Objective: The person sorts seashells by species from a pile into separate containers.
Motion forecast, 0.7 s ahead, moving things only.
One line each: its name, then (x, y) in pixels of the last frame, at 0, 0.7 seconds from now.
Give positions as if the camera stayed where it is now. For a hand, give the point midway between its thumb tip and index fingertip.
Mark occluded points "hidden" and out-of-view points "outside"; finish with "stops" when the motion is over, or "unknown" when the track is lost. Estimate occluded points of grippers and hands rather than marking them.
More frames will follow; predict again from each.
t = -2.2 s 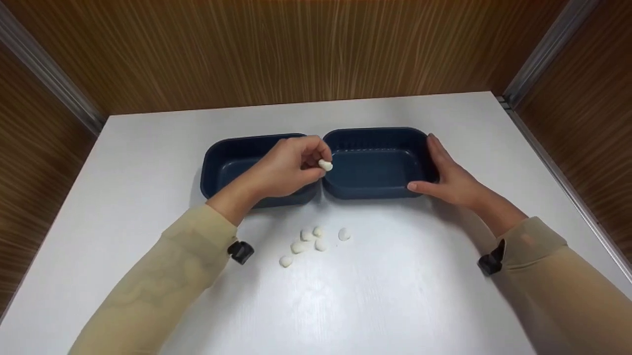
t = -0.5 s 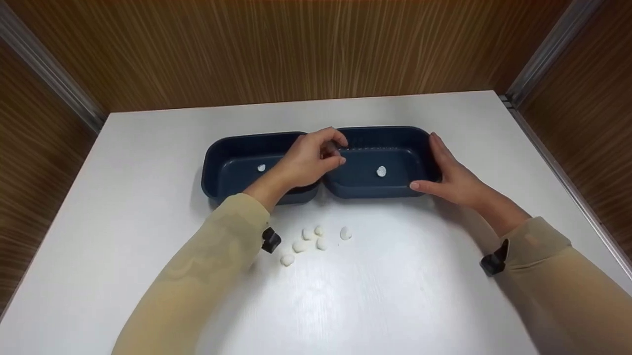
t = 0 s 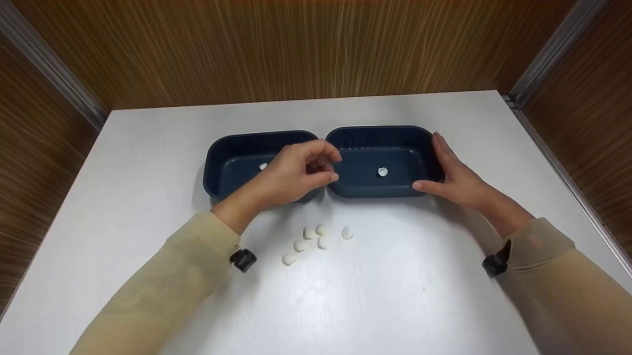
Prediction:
left hand: (343, 169) (310, 236)

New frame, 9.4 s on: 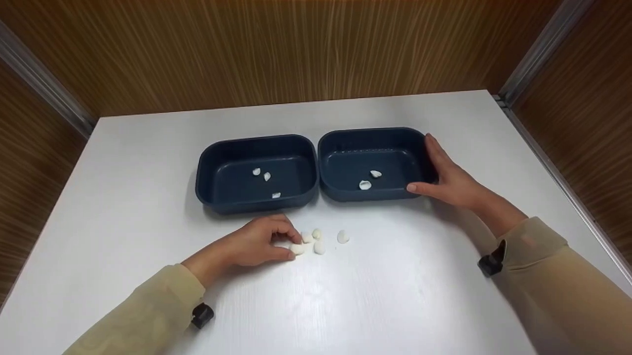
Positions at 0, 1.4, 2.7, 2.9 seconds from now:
small white seashell: (297, 248) (331, 173) (357, 164) (357, 164)
left hand: (303, 249) (336, 175) (363, 164) (363, 163)

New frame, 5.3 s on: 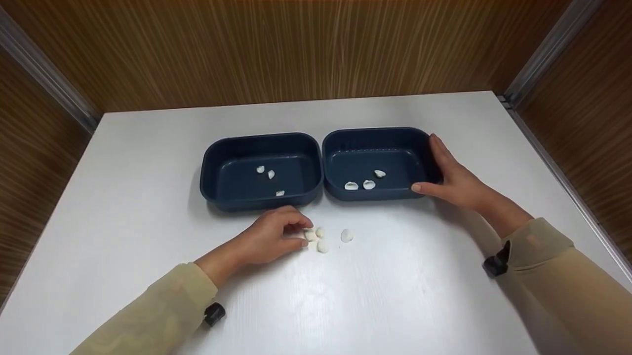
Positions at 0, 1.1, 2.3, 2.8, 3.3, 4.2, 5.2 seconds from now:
small white seashell: (310, 236) (310, 236) (310, 237) (310, 236) (309, 236) (343, 172) (354, 179)
left hand: (313, 234) (315, 236) (316, 235) (316, 233) (315, 235) (349, 172) (359, 174)

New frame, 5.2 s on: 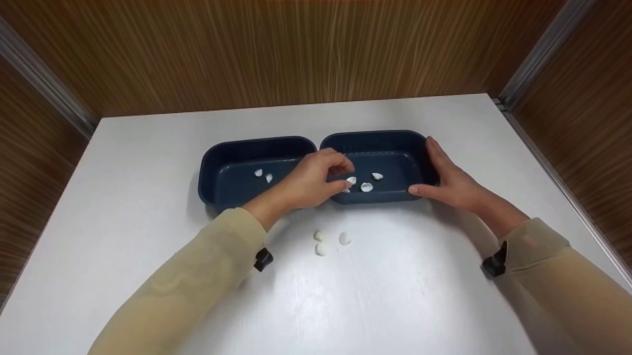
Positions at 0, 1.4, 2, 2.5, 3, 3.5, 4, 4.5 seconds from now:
left hand: (357, 177) (324, 247) (326, 249) (325, 250) (325, 250) (324, 250) (325, 248) (325, 240)

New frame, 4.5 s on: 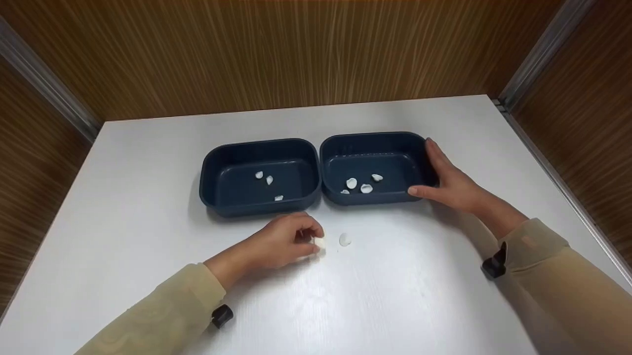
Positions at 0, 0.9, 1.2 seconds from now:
small white seashell: (319, 244) (337, 198) (344, 182)
left hand: (325, 241) (341, 198) (352, 183)

